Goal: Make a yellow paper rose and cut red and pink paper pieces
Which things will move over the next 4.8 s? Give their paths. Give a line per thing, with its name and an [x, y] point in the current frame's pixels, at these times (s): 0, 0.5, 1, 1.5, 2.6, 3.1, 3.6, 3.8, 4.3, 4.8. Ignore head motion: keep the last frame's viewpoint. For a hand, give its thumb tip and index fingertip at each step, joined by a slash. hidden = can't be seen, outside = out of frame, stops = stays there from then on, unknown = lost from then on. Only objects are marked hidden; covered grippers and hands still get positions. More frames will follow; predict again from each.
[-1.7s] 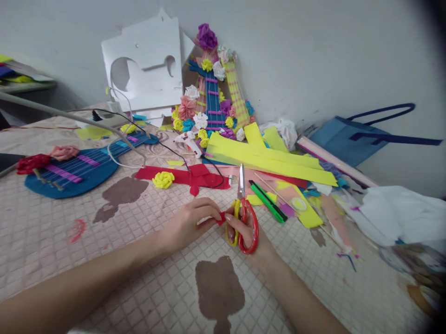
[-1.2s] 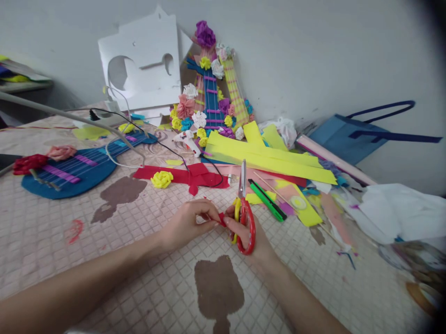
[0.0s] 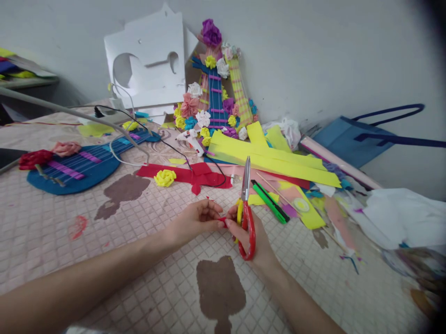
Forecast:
left hand: [228, 226]/[221, 215] [229, 223]/[222, 225] [228, 222]/[220, 226] [228, 221]/[219, 226] [227, 221]/[221, 224] [227, 217]/[221, 224] [226, 218]/[219, 225] [226, 220]/[219, 226] [231, 229]/[225, 234] [233, 238]/[226, 238]

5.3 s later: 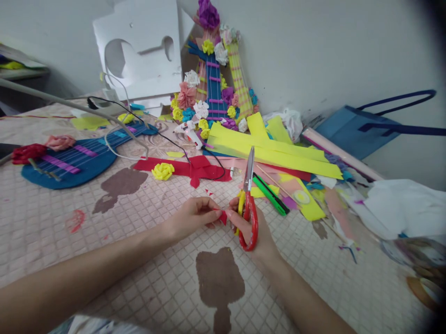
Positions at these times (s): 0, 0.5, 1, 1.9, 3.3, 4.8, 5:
scissors with red and yellow handles: [247, 196] [238, 199] [241, 197] [238, 200] [220, 216] stops
small red paper piece: [223, 217] [219, 210] [220, 208] [214, 203] [197, 168] stops
left hand: [226, 213]/[221, 217] [224, 212]/[219, 212] [223, 210]/[216, 213] [220, 204]/[214, 206] [200, 169]/[194, 172] stops
right hand: [227, 209]/[232, 206] [218, 215]/[225, 210] [222, 214]/[227, 208] [220, 216]/[225, 211] [209, 227]/[214, 229] stops

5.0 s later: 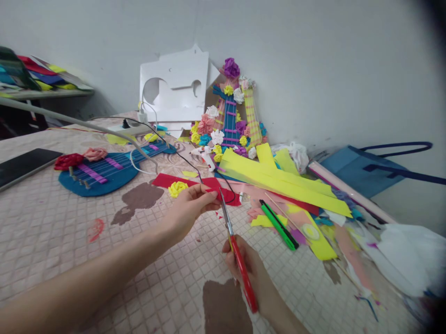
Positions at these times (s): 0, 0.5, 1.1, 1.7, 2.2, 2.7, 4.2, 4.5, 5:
scissors with red and yellow handles: [232, 241] [233, 241] [234, 240] [233, 239] [260, 225] [258, 225] stops
small red paper piece: [216, 195] [217, 195] [218, 199] [218, 199] [229, 237] [230, 243] [229, 239] [233, 241] [232, 240]
left hand: [220, 193]/[213, 196] [221, 194]/[214, 196] [223, 199]/[216, 201] [223, 199]/[216, 201] [236, 238]/[228, 241] [236, 247]/[230, 247] [221, 242]/[234, 240] [232, 246]/[233, 245] [237, 242]/[229, 239]
right hand: [224, 249]/[229, 257] [223, 251]/[228, 259] [223, 252]/[229, 258] [220, 251]/[231, 259] [239, 238]/[243, 235] [237, 242]/[240, 236] [239, 239]/[243, 235] [239, 239]/[241, 237] [236, 242]/[240, 236]

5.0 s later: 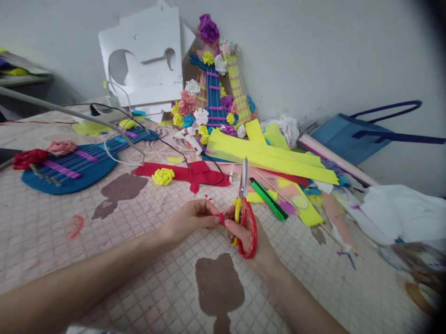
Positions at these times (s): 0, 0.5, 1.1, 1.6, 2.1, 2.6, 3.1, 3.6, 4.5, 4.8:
left hand: [224, 221]/[217, 219] [224, 223]/[218, 213] [224, 226]/[218, 214] [229, 228]/[221, 224] [224, 213]/[224, 228] [232, 231]/[227, 234] [233, 239]/[226, 237] [231, 226]/[225, 227] [226, 218]/[220, 226] [226, 214]/[221, 220]

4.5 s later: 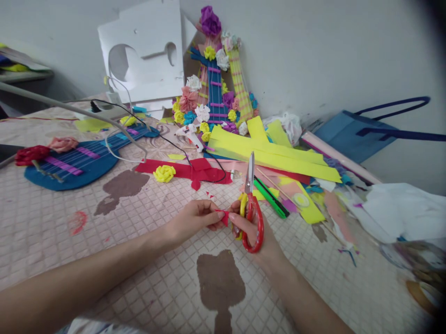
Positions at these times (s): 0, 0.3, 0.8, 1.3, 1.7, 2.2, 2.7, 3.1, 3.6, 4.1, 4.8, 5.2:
scissors with red and yellow handles: [249, 197] [248, 198] [249, 197] [240, 200] [243, 198] [246, 197] [243, 198] [244, 196] [243, 197] [234, 209] [224, 217] [224, 217]
small red paper piece: [224, 218] [224, 218] [222, 218] [219, 213] [221, 209] [221, 213] [220, 211] [221, 213] [219, 214] [205, 188] [200, 179] [199, 180]
left hand: [228, 215]/[222, 222] [227, 211]/[222, 217] [225, 221]/[223, 214] [221, 207]/[217, 205] [226, 213]/[217, 216] [220, 200]/[219, 214] [223, 211]/[215, 216] [226, 216]/[218, 218] [224, 218]/[217, 219] [211, 185]/[202, 192] [203, 177]/[196, 186] [202, 178]/[197, 186]
right hand: [230, 214]/[234, 208] [228, 214]/[233, 209] [229, 213]/[234, 208] [221, 217]/[227, 213] [225, 213]/[229, 211] [226, 212]/[231, 208] [225, 213]/[229, 209] [227, 213]/[231, 207] [226, 212]/[231, 208] [224, 217]/[227, 225] [213, 231]/[221, 235] [214, 229]/[220, 233]

